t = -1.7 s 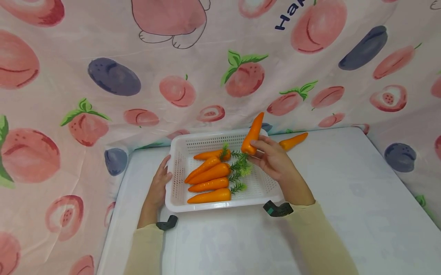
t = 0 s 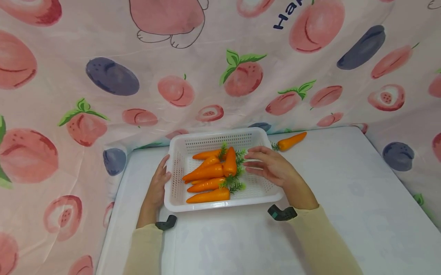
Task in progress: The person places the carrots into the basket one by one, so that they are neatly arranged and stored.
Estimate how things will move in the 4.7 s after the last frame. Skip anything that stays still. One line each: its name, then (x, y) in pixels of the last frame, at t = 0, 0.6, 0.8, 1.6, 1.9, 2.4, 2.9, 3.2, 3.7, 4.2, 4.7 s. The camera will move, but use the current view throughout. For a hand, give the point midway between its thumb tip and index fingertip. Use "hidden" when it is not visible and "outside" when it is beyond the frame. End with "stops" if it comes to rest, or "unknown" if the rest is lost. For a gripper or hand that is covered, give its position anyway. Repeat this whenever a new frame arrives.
orange toy carrot with green leaves: (291, 141) (291, 141) (291, 141) (291, 141) (291, 141) (290, 140) (290, 141) (292, 141) (294, 141) (295, 137) (290, 130)
right hand: (250, 152) (264, 142) (271, 139) (295, 130) (296, 134) (294, 138) (293, 142) (291, 142) (293, 140) (295, 136) (290, 130)

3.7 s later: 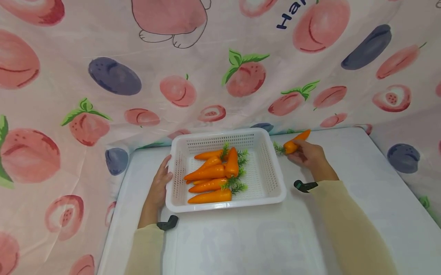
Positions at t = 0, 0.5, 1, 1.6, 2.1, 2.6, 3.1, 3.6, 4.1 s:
orange toy carrot with green leaves: (296, 142) (298, 138) (292, 131) (264, 133) (230, 143) (217, 148) (211, 152) (208, 153) (188, 172)
right hand: (296, 141) (298, 137) (293, 131) (266, 135) (231, 147) (219, 152) (212, 154) (210, 156) unknown

